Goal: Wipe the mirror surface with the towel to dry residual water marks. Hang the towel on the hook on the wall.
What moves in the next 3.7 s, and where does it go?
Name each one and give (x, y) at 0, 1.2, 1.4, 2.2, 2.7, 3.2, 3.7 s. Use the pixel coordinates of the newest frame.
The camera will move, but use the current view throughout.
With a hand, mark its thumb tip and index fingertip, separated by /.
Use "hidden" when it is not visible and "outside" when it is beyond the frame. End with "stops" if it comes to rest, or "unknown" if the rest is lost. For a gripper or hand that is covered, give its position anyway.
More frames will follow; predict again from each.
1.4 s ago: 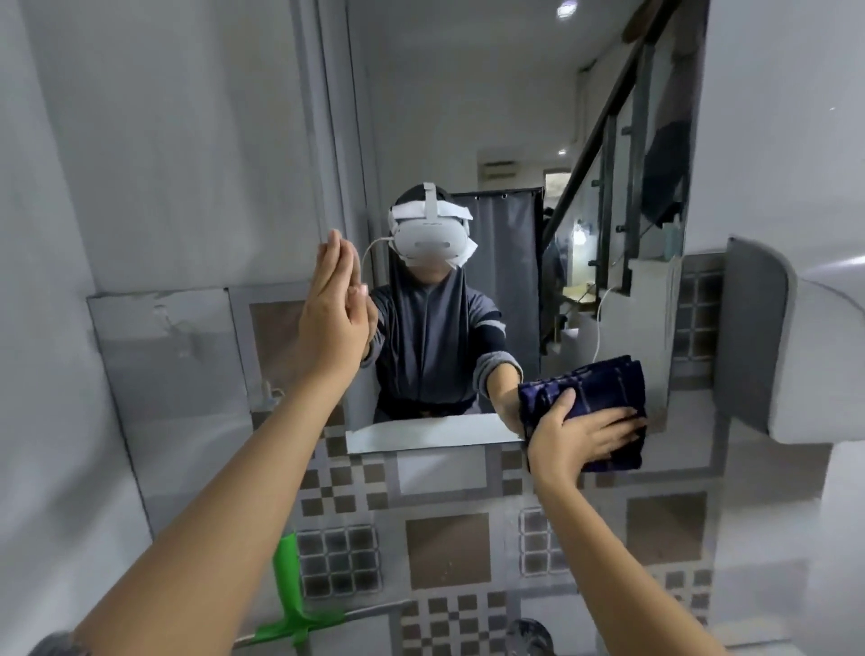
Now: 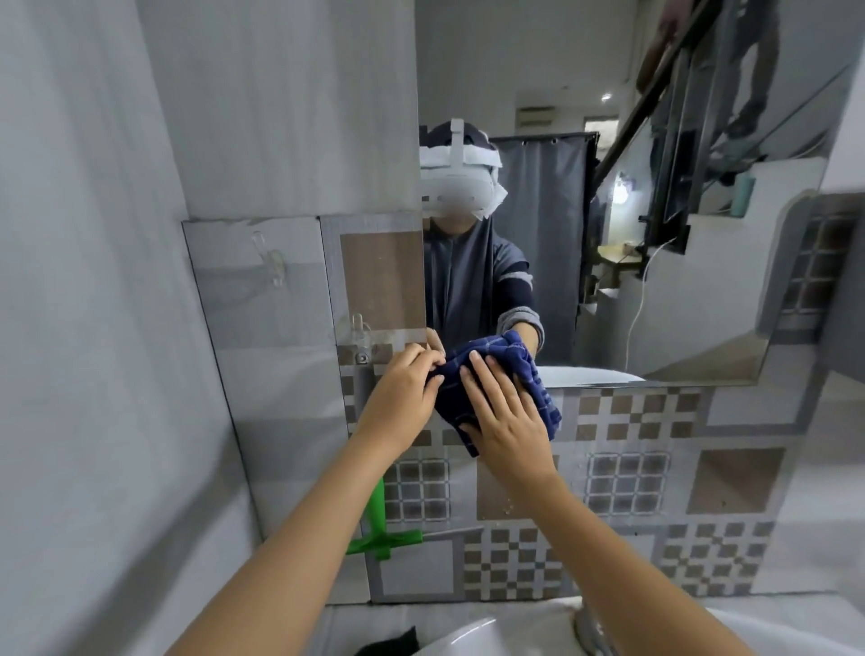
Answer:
dark blue plaid towel: (497, 387) (459, 457) (449, 452) (337, 399) (271, 262) (277, 307) (258, 307)
left hand: (441, 371)/(444, 356) (407, 399)/(416, 394) (394, 444)/(402, 428) (277, 360)/(288, 339) (207, 197)/(228, 188) (236, 245)/(247, 239) (236, 251)/(244, 231)
right hand: (469, 420)/(471, 366) (514, 400)/(508, 399) (477, 358)/(470, 354) (345, 301)/(335, 293) (301, 180)/(287, 182) (310, 251)/(294, 248) (254, 244)/(267, 237)

